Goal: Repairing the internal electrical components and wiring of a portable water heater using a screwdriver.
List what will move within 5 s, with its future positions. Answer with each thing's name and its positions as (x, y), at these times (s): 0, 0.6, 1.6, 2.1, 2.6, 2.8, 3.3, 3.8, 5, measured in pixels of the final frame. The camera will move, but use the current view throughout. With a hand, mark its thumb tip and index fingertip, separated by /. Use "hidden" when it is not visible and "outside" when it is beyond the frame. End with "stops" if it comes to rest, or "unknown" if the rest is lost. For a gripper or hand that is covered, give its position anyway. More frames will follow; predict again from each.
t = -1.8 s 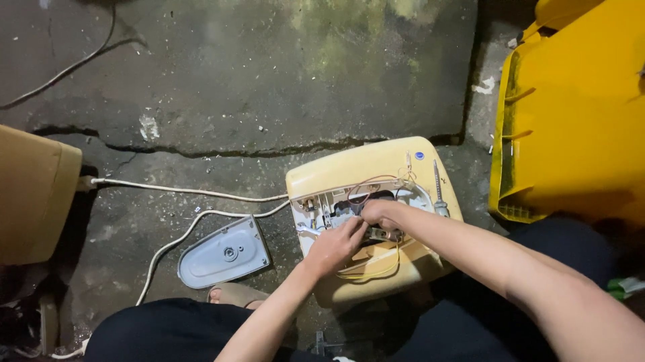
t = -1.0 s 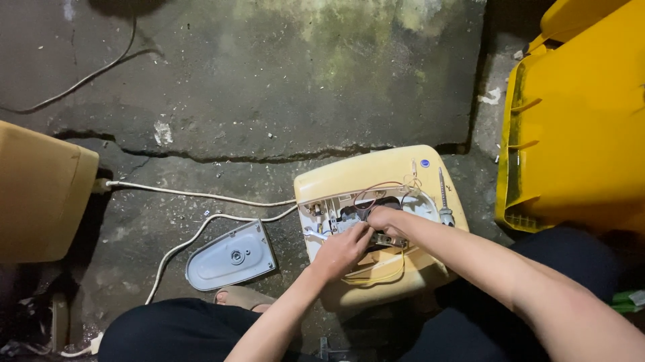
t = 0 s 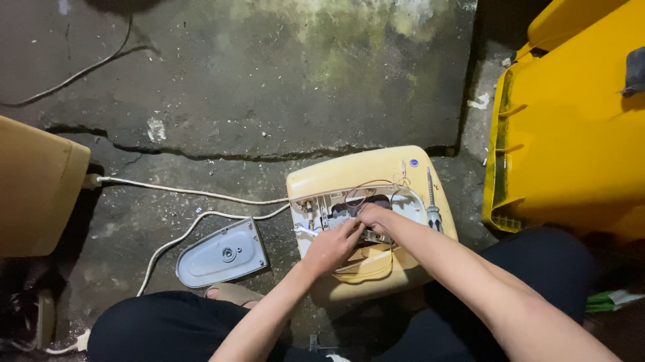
small metal and white thermostat bracket with yellow wire: (376, 236) (375, 236) (376, 237) (377, 237) (376, 239) (375, 238) (366, 263) stops
left hand: (355, 238)/(362, 225) (354, 245)/(361, 225) (356, 243)/(362, 226) (355, 243)/(362, 226) (357, 243)/(365, 225) (355, 241)/(363, 224) (345, 258)/(352, 244) (346, 260)/(351, 248) (357, 256)/(355, 244)
right hand: (358, 221)/(357, 223) (359, 221)/(358, 225) (357, 219)/(354, 224) (356, 216)/(350, 219) (359, 228)/(353, 233) (373, 213)/(365, 215) (412, 208)/(404, 203) (375, 234)/(369, 224) (358, 198)/(349, 207)

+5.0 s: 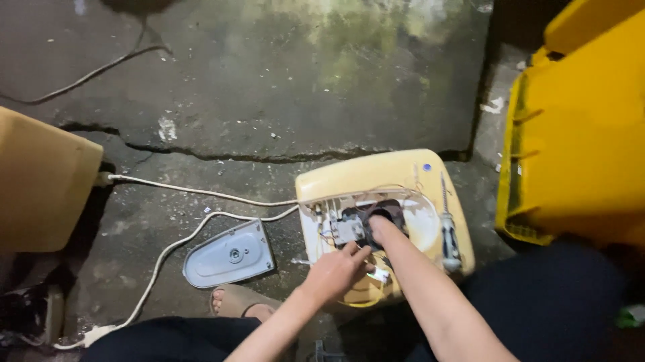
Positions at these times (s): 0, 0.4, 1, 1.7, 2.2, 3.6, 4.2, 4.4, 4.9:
left hand: (367, 267)/(365, 254) (371, 262)/(366, 249) (369, 265)/(364, 250) (368, 272)/(367, 260) (369, 269)/(367, 258) (370, 269)/(367, 256) (370, 269)/(367, 256) (370, 267)/(366, 256) (368, 244)/(366, 233)
right hand: (367, 204)/(358, 213) (343, 200)/(340, 208) (366, 217)/(366, 221) (375, 224)/(378, 224) (372, 218)/(367, 222) (380, 224)/(378, 228) (389, 228)/(385, 228) (389, 223)/(384, 225) (381, 219)/(382, 222)

